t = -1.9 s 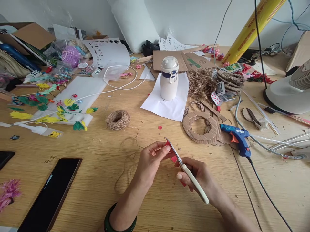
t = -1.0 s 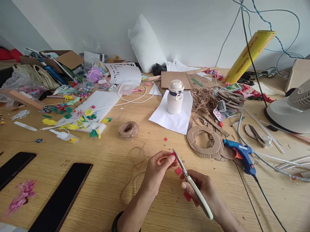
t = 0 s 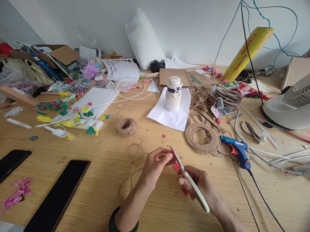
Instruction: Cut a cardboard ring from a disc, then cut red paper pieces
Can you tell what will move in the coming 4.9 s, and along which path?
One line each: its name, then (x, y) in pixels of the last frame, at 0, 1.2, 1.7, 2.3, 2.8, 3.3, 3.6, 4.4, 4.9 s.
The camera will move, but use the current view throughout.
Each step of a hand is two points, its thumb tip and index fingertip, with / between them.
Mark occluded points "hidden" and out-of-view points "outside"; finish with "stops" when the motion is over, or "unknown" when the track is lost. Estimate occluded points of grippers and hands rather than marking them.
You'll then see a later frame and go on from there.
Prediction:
white-handled scissors: (187, 176) (187, 175) (186, 176) (186, 176) (186, 175) (186, 175) (193, 169) (201, 166) (190, 175)
small red paper piece: (172, 154) (170, 152) (171, 153) (171, 154) (170, 154) (170, 155) (174, 159) (187, 167) (175, 157)
left hand: (174, 153)/(174, 156) (173, 151)/(173, 153) (173, 152)/(172, 155) (173, 152)/(172, 155) (172, 152)/(171, 154) (171, 151)/(170, 154) (178, 159)/(176, 161) (187, 165)/(186, 167) (175, 154)/(174, 157)
right hand: (175, 182)/(177, 176) (175, 180)/(176, 175) (175, 183)/(178, 177) (175, 182)/(179, 179) (174, 182)/(181, 181) (175, 180)/(179, 179) (180, 171)/(181, 166) (189, 164)/(190, 158) (178, 183)/(178, 172)

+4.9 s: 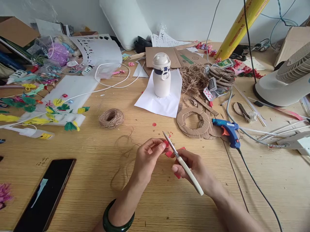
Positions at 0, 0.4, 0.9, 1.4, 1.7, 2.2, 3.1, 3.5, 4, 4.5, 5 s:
white-handled scissors: (181, 161) (180, 161) (180, 161) (179, 161) (179, 161) (179, 160) (179, 161) (179, 161) (179, 161) (188, 152) (193, 150)
small red paper piece: (166, 144) (166, 144) (166, 144) (165, 144) (164, 144) (165, 143) (164, 143) (163, 143) (162, 143) (169, 150) (176, 152)
left hand: (166, 142)/(165, 145) (166, 143)/(166, 145) (166, 143)/(166, 145) (164, 141)/(163, 144) (164, 141)/(163, 144) (164, 140)/(165, 144) (164, 142)/(164, 143) (163, 141)/(163, 143) (162, 140)/(162, 142) (172, 147)/(170, 149) (173, 147)/(179, 151)
right hand: (169, 171)/(170, 159) (168, 171)/(171, 162) (167, 169)/(173, 163) (167, 169)/(172, 163) (166, 169)/(172, 164) (167, 168)/(171, 163) (167, 169)/(172, 165) (166, 168)/(175, 166) (167, 167)/(175, 166) (173, 157)/(177, 148) (179, 152)/(182, 143)

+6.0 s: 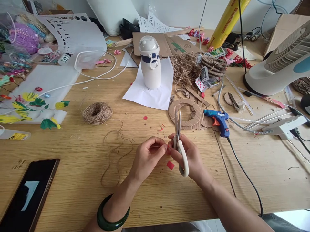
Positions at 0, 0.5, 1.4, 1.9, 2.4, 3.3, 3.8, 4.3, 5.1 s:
white-handled scissors: (180, 144) (185, 141) (171, 153) (171, 152) (170, 152) (170, 152) (179, 142) (184, 141) (185, 138)
small red paper piece: (168, 148) (169, 142) (156, 137) (157, 136) (157, 136) (156, 136) (164, 146) (167, 144) (144, 123)
left hand: (168, 144)/(167, 148) (170, 144)/(170, 143) (156, 135)/(156, 137) (156, 134)/(157, 136) (156, 134)/(157, 136) (155, 134)/(156, 136) (165, 145)/(165, 146) (167, 141)/(171, 142) (144, 122)/(142, 125)
right hand: (166, 148)/(170, 139) (171, 142)/(174, 135) (157, 164)/(160, 152) (158, 163)/(160, 152) (157, 163)/(160, 152) (157, 162)/(162, 154) (166, 148)/(169, 138) (172, 141)/(174, 135) (174, 136)/(174, 134)

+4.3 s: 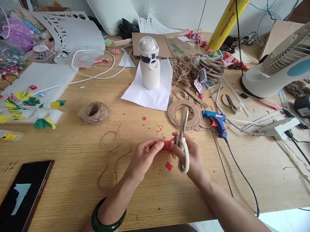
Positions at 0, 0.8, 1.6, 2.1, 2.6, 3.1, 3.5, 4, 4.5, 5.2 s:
white-handled scissors: (183, 142) (184, 139) (185, 140) (184, 139) (184, 138) (184, 138) (185, 139) (186, 138) (182, 142) (170, 155)
small red paper piece: (167, 145) (143, 123) (137, 115) (143, 117) (143, 117) (146, 118) (165, 142) (170, 143) (164, 140) (155, 138)
left hand: (166, 142)/(170, 143) (144, 123)/(141, 125) (138, 114)/(138, 117) (143, 118)/(144, 116) (142, 118)/(141, 118) (150, 120)/(147, 118) (167, 141)/(164, 140) (171, 145)/(171, 145) (165, 143)/(164, 144) (154, 138)/(153, 141)
right hand: (171, 142)/(173, 136) (174, 137)/(173, 135) (175, 138)/(173, 135) (174, 137)/(173, 134) (175, 136)/(173, 133) (174, 137)/(173, 133) (173, 141)/(174, 133) (174, 142)/(175, 133) (170, 146)/(171, 137) (158, 168)/(160, 156)

